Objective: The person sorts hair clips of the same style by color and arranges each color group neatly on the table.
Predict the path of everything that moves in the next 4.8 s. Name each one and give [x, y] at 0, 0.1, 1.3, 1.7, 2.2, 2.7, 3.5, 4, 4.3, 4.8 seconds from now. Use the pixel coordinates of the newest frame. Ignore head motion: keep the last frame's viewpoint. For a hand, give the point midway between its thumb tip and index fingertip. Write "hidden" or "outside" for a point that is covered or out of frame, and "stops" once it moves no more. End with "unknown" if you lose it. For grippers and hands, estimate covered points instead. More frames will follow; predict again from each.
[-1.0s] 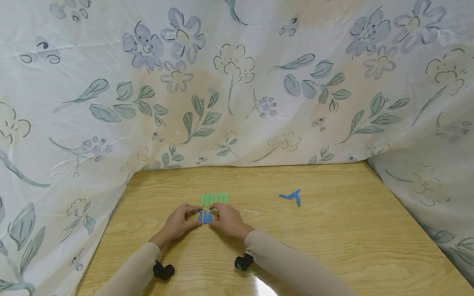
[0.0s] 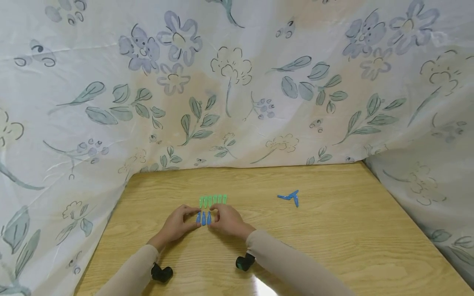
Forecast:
blue hair clip: [293, 195] [293, 195] [293, 195] [293, 195] [293, 195] [294, 195] [292, 191] [288, 188] [281, 190] [265, 195]
right hand: [210, 219] [210, 219] [262, 205] [286, 198] [300, 193] [296, 196] [294, 192] [290, 189] [283, 190] [266, 195]

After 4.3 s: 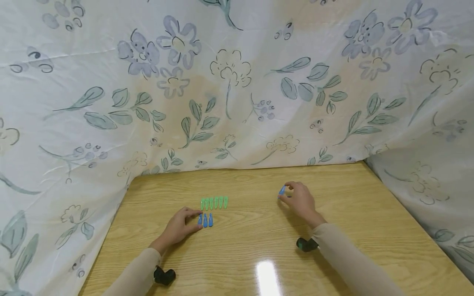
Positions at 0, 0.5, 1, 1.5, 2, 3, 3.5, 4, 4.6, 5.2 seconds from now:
blue hair clip: [282, 192] [266, 197] [245, 210] [221, 219] [216, 219] stops
right hand: [284, 191] [268, 198] [245, 210] [221, 219] [215, 221] [222, 218] [234, 214] [253, 212] [286, 201] [298, 203]

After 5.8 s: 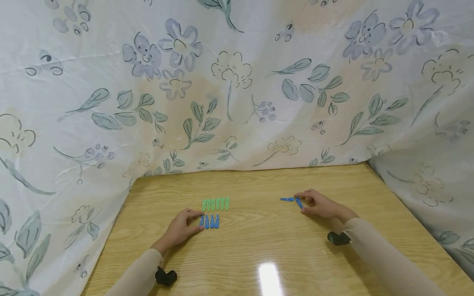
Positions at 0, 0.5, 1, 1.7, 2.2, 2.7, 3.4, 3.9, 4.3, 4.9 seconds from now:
blue hair clip: [299, 203] [300, 204] [301, 205] [296, 201] [279, 206] [257, 213] [233, 214] [223, 217] stops
right hand: [300, 204] [300, 205] [300, 205] [296, 202] [279, 207] [257, 214] [231, 215] [222, 219] stops

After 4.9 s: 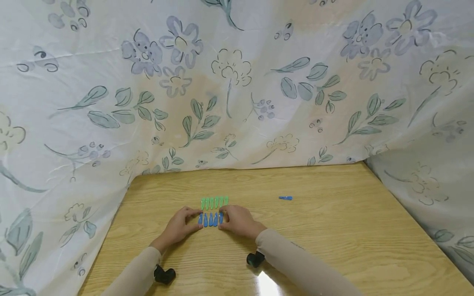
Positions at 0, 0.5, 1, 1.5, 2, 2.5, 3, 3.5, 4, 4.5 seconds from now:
right hand: [219, 220] [222, 218] [236, 214] [258, 208] [282, 203] [288, 201] [284, 196] [285, 198] [286, 195] [286, 199]

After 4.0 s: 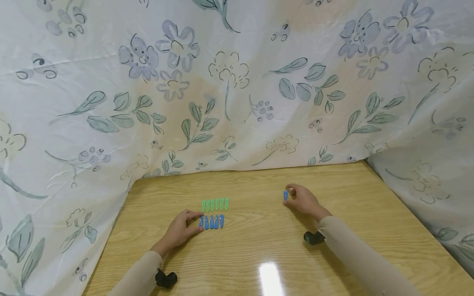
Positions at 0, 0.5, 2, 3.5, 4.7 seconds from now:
blue hair clip: [285, 196] [286, 196] [241, 206] [227, 220] [226, 221]
right hand: [287, 196] [287, 200] [240, 208] [226, 224] [226, 225]

